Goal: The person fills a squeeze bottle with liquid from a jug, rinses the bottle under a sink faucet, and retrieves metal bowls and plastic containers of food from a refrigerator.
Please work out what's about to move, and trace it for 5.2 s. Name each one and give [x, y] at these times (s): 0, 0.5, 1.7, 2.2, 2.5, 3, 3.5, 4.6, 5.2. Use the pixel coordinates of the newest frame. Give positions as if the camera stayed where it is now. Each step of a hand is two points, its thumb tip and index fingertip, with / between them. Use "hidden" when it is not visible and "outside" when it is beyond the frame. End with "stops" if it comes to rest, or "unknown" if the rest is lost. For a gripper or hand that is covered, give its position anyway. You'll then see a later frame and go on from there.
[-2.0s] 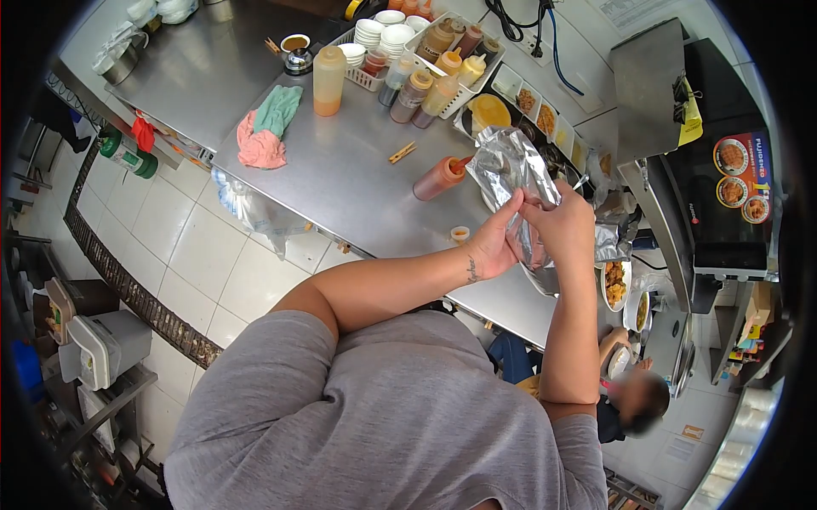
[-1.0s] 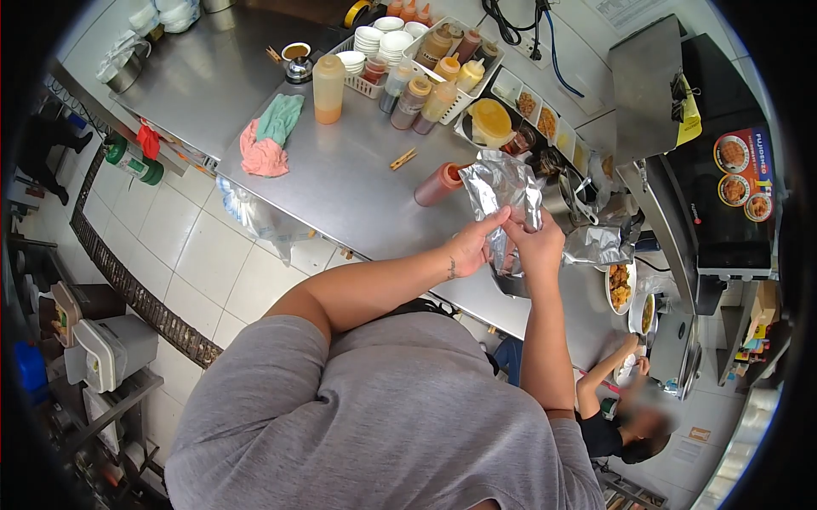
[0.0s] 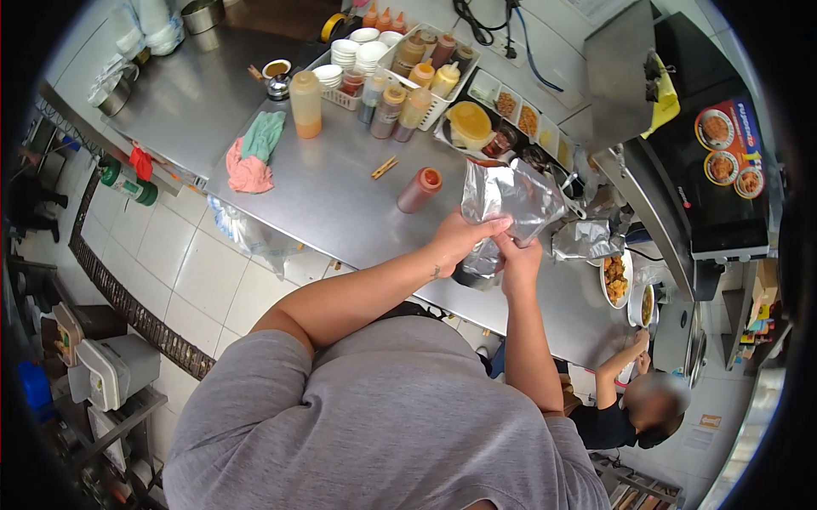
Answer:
silver foil sauce pouch: [506, 212] [554, 279] [569, 289] stops
red sauce squeeze bottle: [419, 190] [419, 190] [419, 190] [419, 190] [419, 190] [417, 187] [422, 182] [459, 119] [399, 59]
red-stained nozzle cap: [446, 243] [446, 243] [447, 249] [513, 254] [502, 238] [430, 177] [433, 177] [492, 113] [485, 52]
left hand: [505, 221]/[503, 215] [541, 299]/[540, 256] [455, 244]/[453, 221] [524, 276]/[541, 242] [494, 257]/[516, 217] [426, 209]/[424, 177] [424, 204]/[424, 171] [344, 201]/[347, 171] [339, 203]/[338, 184]
right hand: [494, 229]/[500, 224] [543, 297]/[557, 264] [558, 338]/[556, 326] [587, 336]/[593, 304] [504, 243]/[508, 220] [428, 180]/[440, 176] [432, 194]/[445, 176] [464, 117]/[485, 102] [388, 55]/[403, 55]

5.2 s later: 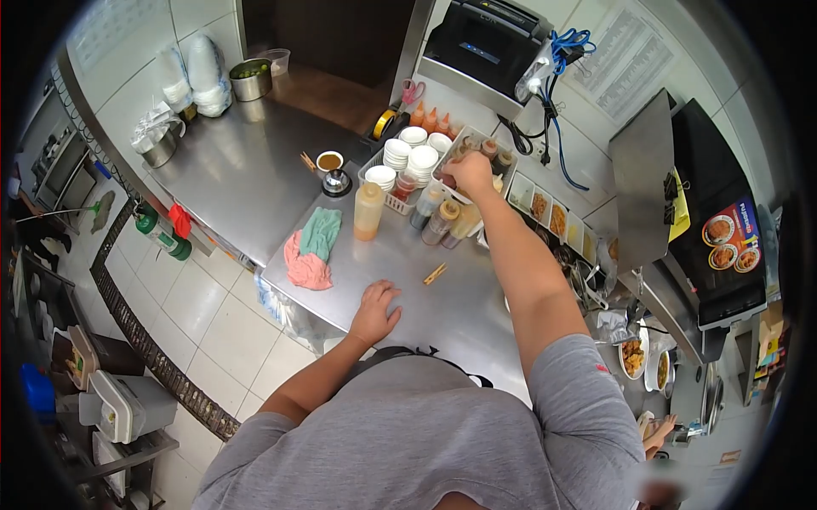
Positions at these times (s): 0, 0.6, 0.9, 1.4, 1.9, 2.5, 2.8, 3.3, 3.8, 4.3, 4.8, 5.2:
silver foil sauce pouch: [591, 375] [591, 375] [591, 375] [591, 375] [591, 375] [584, 376] [574, 377] [568, 371] stops
red sauce squeeze bottle: [453, 173] [509, 129] [479, 129] [470, 133] hidden hidden hidden hidden hidden hidden hidden hidden
red-stained nozzle cap: [535, 180] [526, 130] [506, 128] [472, 125] hidden hidden hidden hidden hidden hidden hidden hidden
wooden clothespin: [434, 274] [434, 274] [434, 274] [434, 274] [458, 324] [629, 387] [619, 375] [604, 371] stops
pink and green cloths: [311, 250] [311, 250] [311, 250] [311, 250] [311, 250] [311, 250] [311, 250] [311, 250] [327, 263] [468, 335] [574, 366] [554, 349]
left hand: [398, 309]/[398, 292] [399, 306]/[399, 293] [399, 305]/[399, 293] [399, 304]/[398, 292] [400, 307]/[403, 299] [578, 386]/[595, 351] [582, 377]/[583, 371] [503, 329]/[502, 304] [354, 286]/[342, 277] [487, 357]/[485, 346] [602, 364]/[608, 350] [585, 367]/[585, 360]
right hand: [445, 170]/[456, 169] [515, 131]/[528, 128] [481, 115]/[486, 113] [484, 151]/[487, 149] [471, 335]/[470, 326] [628, 396]/[637, 391] [628, 389]/[632, 383] [640, 386]/[657, 359] [621, 408]/[629, 391] [615, 402]/[622, 387] [612, 395]/[619, 380] [610, 387]/[609, 386]

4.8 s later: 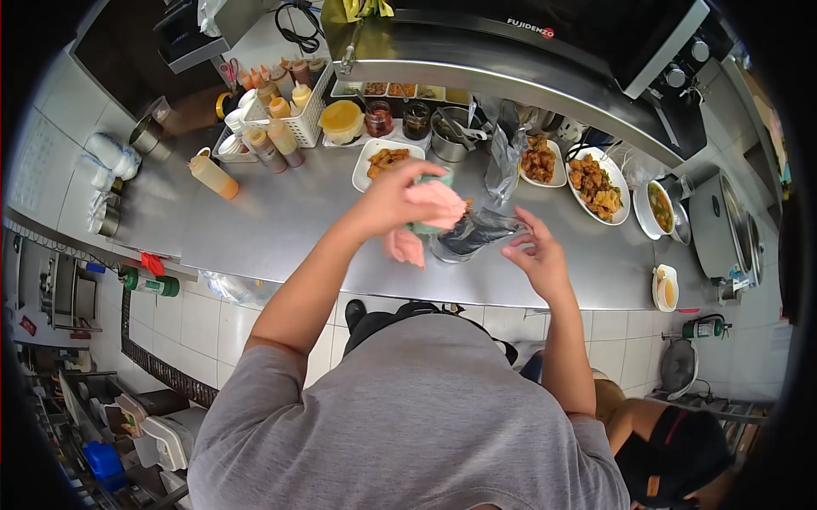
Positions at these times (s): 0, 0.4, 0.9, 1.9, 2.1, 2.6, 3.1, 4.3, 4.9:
silver foil sauce pouch: [475, 233] [468, 234] [480, 241] [591, 256] [667, 262] [671, 143] hidden hidden hidden
wooden clothespin: [467, 204] [468, 207] [480, 217] [610, 211] [677, 213] [701, 90] hidden hidden hidden
pink and green cloths: [424, 217] [403, 208] [450, 199] [435, 228] stops
left hand: [431, 195]/[433, 173] [414, 209]/[414, 201] [437, 174]/[442, 167] [455, 231]/[445, 228] [558, 270]/[561, 211] [708, 255]/[696, 203] unknown
right hand: [508, 240]/[516, 215] [510, 231]/[510, 230] [513, 237]/[514, 234] [637, 241]/[641, 240] [694, 239]/[697, 237] [764, 270]/[780, 239] unknown

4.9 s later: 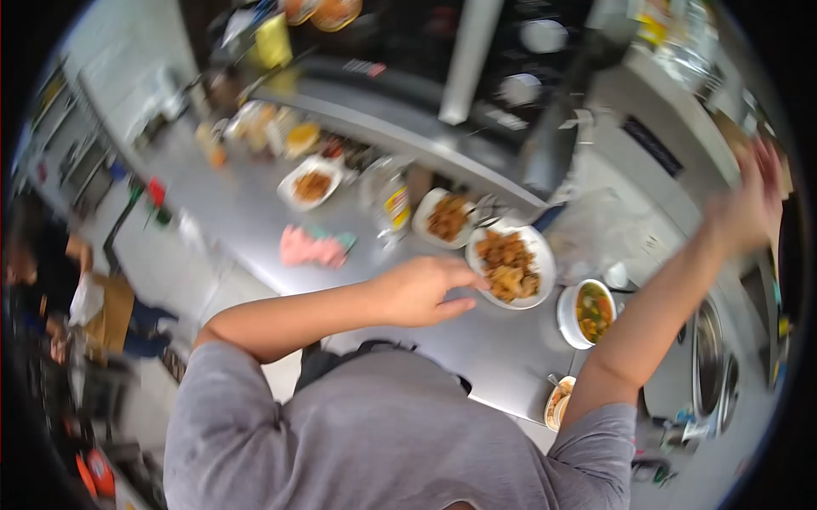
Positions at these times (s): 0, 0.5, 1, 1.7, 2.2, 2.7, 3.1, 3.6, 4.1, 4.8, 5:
pink and green cloths: [315, 246] [329, 252] [331, 285] [208, 186] hidden hidden hidden hidden hidden hidden hidden
orange sauce squeeze bottle: [211, 144] [211, 144] [211, 144] [207, 142] [103, 191] [80, 192] [65, 238] [38, 266] [40, 298] stops
translucent yellowish nozzle cap: [201, 130] [201, 130] [201, 130] [201, 127] [99, 175] [74, 182] [51, 215] [55, 223] [43, 279] stops
left hand: [468, 307]/[482, 288] [317, 261]/[319, 256] [176, 284]/[175, 280] [134, 225]/[135, 223] [96, 208]/[88, 199] [81, 199]/[78, 193] [63, 232]/[60, 235] [39, 257]/[35, 264] [40, 286]/[38, 293] stops
right hand: [751, 153]/[761, 145] [325, 278]/[314, 256] [310, 310]/[315, 283] [196, 141]/[202, 118] [94, 189]/[95, 176] [71, 185]/[70, 182] [51, 210]/[46, 214] [53, 224]/[51, 224] [42, 275]/[39, 276] [81, 301]/[82, 302] [82, 299]/[83, 301]

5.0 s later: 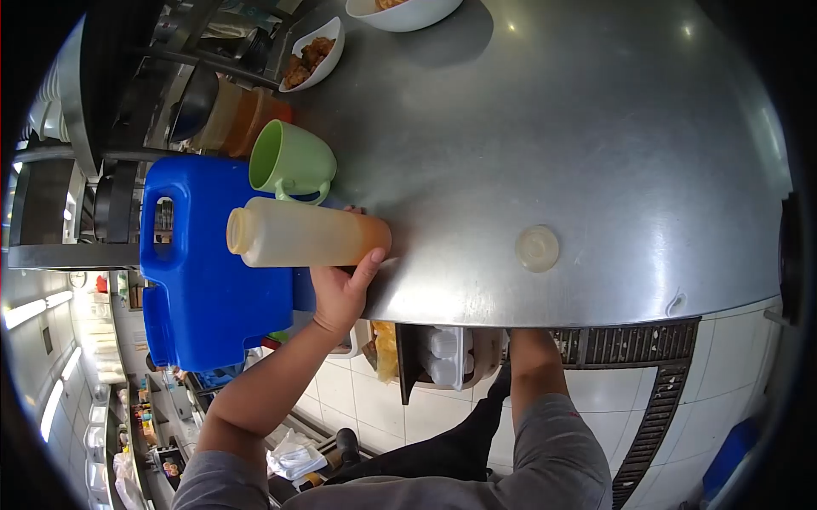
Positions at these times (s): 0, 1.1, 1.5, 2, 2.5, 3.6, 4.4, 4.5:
translucent plastic jug: hidden hidden hidden [588, 420] [588, 474] outside outside outside
red jug cap: hidden hidden hidden [618, 375] [647, 463] hidden hidden hidden
right hand: [513, 280]/[524, 272] [546, 309]/[542, 304] [554, 312]/[558, 303] [616, 383]/[611, 396] [639, 471]/[628, 471] unknown

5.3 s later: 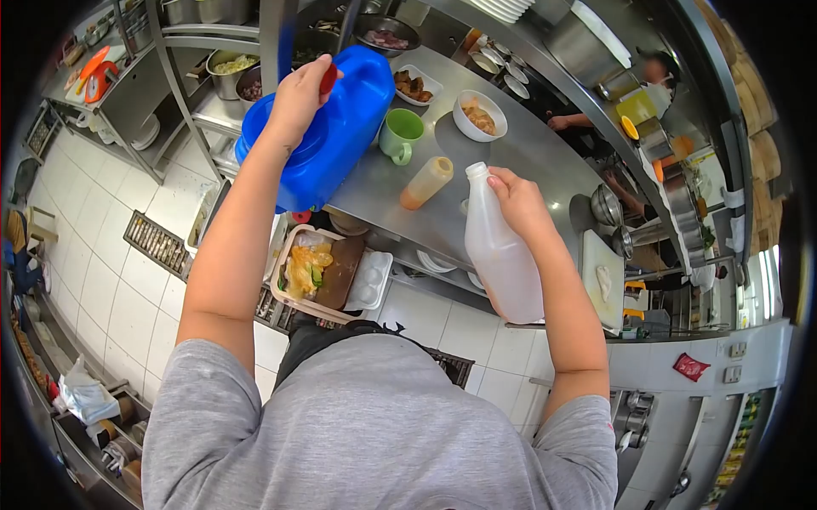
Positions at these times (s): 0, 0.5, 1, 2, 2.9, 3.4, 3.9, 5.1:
translucent plastic jug: [502, 249] [497, 239] [501, 236] hidden [517, 233] stops
right hand: [492, 177]/[491, 172] [473, 167]/[473, 165] [469, 167]/[471, 168] unknown

